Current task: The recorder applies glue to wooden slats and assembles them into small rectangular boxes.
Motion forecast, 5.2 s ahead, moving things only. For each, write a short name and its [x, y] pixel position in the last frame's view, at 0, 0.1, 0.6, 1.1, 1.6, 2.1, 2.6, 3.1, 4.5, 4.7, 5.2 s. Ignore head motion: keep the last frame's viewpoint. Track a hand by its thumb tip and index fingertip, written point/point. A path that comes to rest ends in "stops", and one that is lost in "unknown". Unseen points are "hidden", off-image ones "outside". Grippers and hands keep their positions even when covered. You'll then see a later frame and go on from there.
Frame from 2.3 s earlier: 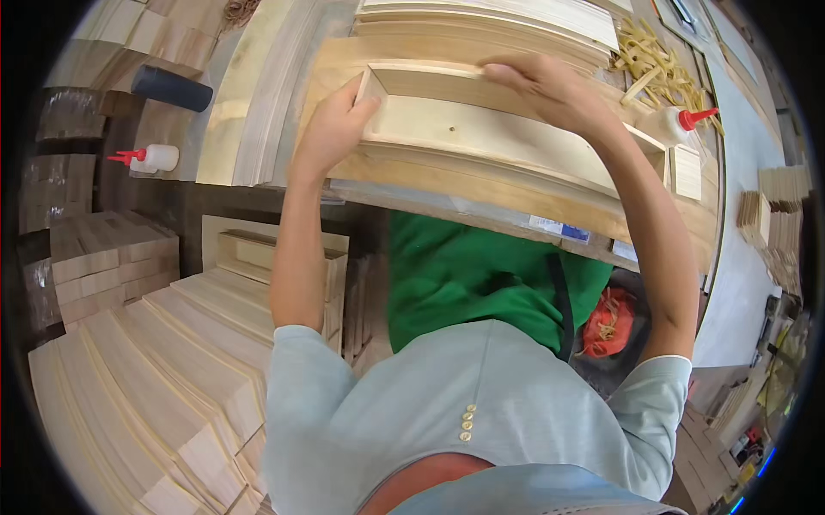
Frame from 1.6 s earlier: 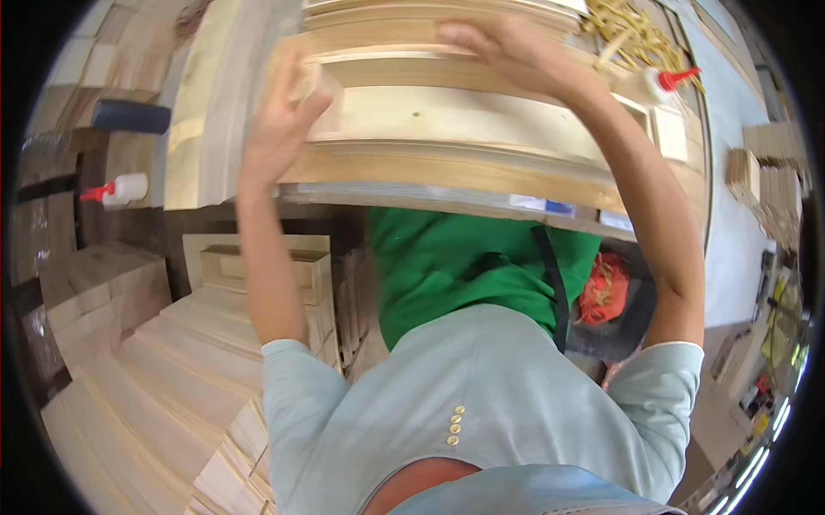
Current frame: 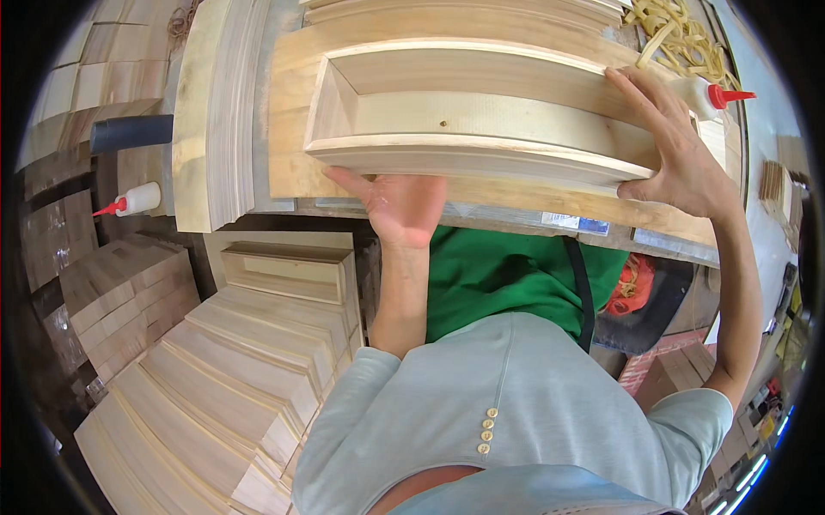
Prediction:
long open wooden box: [483, 113] [482, 111] [484, 114] [530, 128] [605, 187] [610, 200] [557, 146] [608, 177] [617, 193] [570, 166] [512, 133]
left hand: [325, 173]/[380, 107] [333, 171]/[376, 106] [332, 179]/[373, 110] [474, 177]/[553, 144] [389, 177]/[381, 53] [381, 172]/[402, 53] [318, 137]/[298, 84] [296, 156]/[302, 112] [679, 210]/[664, 199] [675, 198]/[661, 193] [577, 276]/[581, 254]
right hand: [634, 185]/[613, 75] [635, 184]/[613, 75] [636, 180]/[613, 77] [612, 199]/[609, 81] [660, 210]/[671, 113] [666, 212]/[684, 127] [714, 182]/[710, 143] [683, 134]/[666, 122] [683, 125]/[664, 116] [684, 129]/[666, 114] [638, 104]/[628, 71]

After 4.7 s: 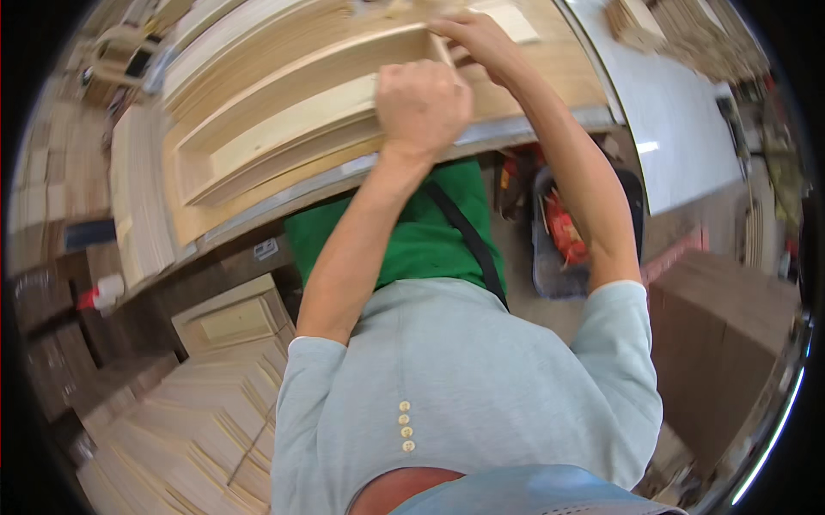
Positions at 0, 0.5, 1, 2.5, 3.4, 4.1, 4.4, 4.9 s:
long open wooden box: [305, 112] [301, 118] [214, 214] [212, 318] [212, 325] stops
pale wooden slat: hidden hidden hidden [258, 17] [260, 29] [305, 95] [329, 158] [330, 148]
pale wooden slat: hidden hidden hidden hidden [269, 22] [312, 84] [317, 89] [317, 89]
left hand: [466, 82]/[448, 87] [385, 194]/[368, 171] [311, 273]/[309, 264] [306, 303]/[307, 294] [192, 81]/[176, 81] [212, 150]/[200, 142] [235, 218]/[218, 197] [248, 203]/[216, 164]
right hand: [436, 25]/[433, 30] [391, 39]/[380, 24] [261, 141]/[262, 135] [234, 315]/[230, 297] outside [405, 65]/[417, 47] [436, 145]/[444, 105] [425, 134]/[426, 76]

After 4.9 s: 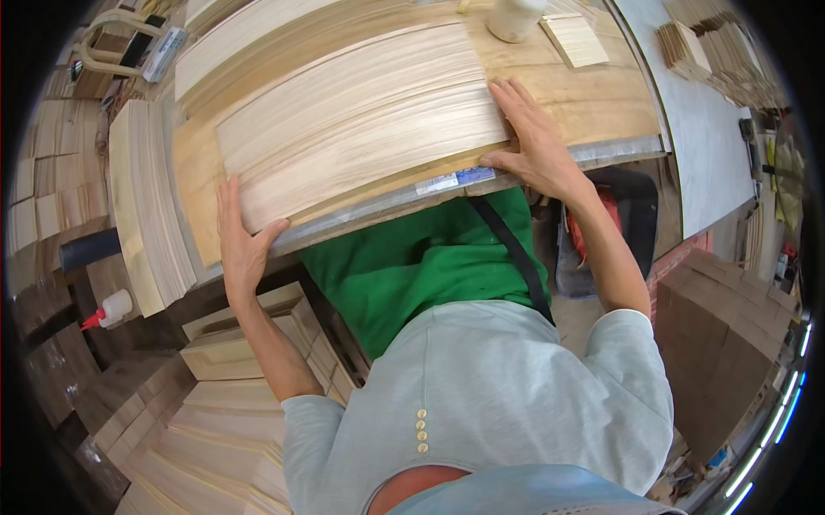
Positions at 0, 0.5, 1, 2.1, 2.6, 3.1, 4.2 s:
white glue bottle with red nozzle: [516, 15] [516, 15] [521, 6] [346, 17] [213, 68] [215, 77] outside
left hand: [279, 221]/[237, 176] [282, 218]/[236, 174] [289, 212]/[247, 178] [329, 198]/[287, 131] [329, 205]/[289, 136] unknown
right hand: [489, 150]/[495, 86] [492, 106]/[518, 51] [494, 21]/[524, 6] outside [215, 60]/[216, 32] [212, 69]/[222, 33] outside

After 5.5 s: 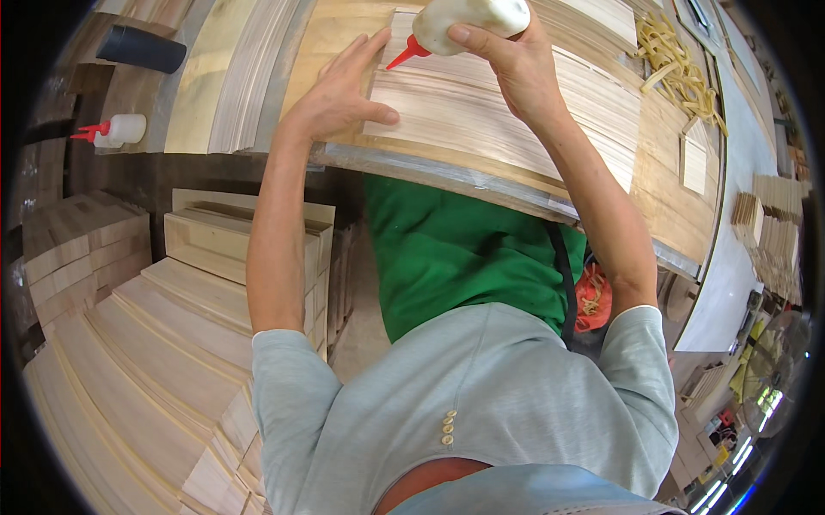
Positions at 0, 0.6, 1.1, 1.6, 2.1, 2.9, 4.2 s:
white glue bottle with red nozzle: [467, 21] [468, 28] [634, 95] [692, 145] [703, 165] [691, 164] [697, 240]
right hand: [453, 29]/outside [455, 42]/outside [624, 112]/[640, 74] [684, 157]/[702, 118] [707, 169]/[711, 157] [693, 167]/[698, 158] [701, 249]/[701, 227]

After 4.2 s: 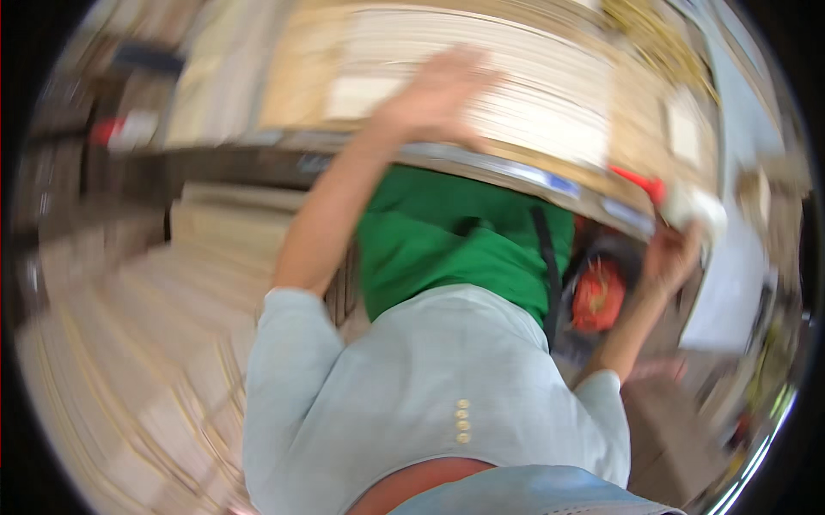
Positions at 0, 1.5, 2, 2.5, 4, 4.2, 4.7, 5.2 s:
white glue bottle with red nozzle: [690, 209] outside outside outside [652, 79] stops
long yellowish plywood panel: [206, 71] [206, 71] [206, 71] [206, 71] [209, 6] outside [535, 62] [515, 63]
left hand: [480, 146]/[498, 71] [508, 145]/[506, 72] unknown
right hand: [694, 217]/[693, 195] outside outside outside [624, 94]/[624, 69] [651, 87]/[663, 53] [623, 102]/[619, 92] [611, 100]/[607, 95]

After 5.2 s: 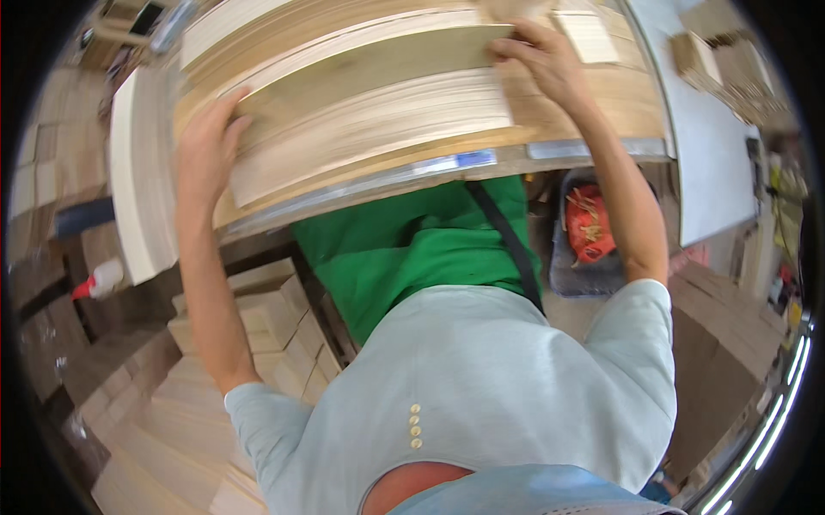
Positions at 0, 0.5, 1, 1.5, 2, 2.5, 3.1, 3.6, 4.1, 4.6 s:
long yellowish plywood panel: [367, 68] [366, 69] [378, 69] [362, 78] [371, 71] [372, 69] [363, 72] [353, 77] stops
small square wooden piece: [588, 36] [588, 36] [588, 36] [602, 40] [543, 82] [530, 85] stops
small square wooden piece: hidden hidden [608, 19] [608, 19] [608, 19] [608, 19] [590, 13] [621, 34] [188, 190] [188, 198]
left hand: [243, 118]/[247, 86] [249, 113]/[247, 90] [327, 89]/[331, 60] [341, 86]/[341, 67] [337, 81]/[335, 57] [337, 79]/[337, 56] [333, 102]/[324, 43] [381, 133]/[357, 67] [266, 173]/[255, 155] [202, 197]/[193, 182]
right hand: [498, 44]/[494, 41] [506, 43]/[499, 34] [539, 43]/[539, 24] [604, 57]/[628, 45] [559, 99]/[567, 80] [529, 107]/[543, 79] [585, 36]/[607, 3] [612, 70]/[639, 28] [517, 112]/[525, 28] [543, 63]/[534, 32]

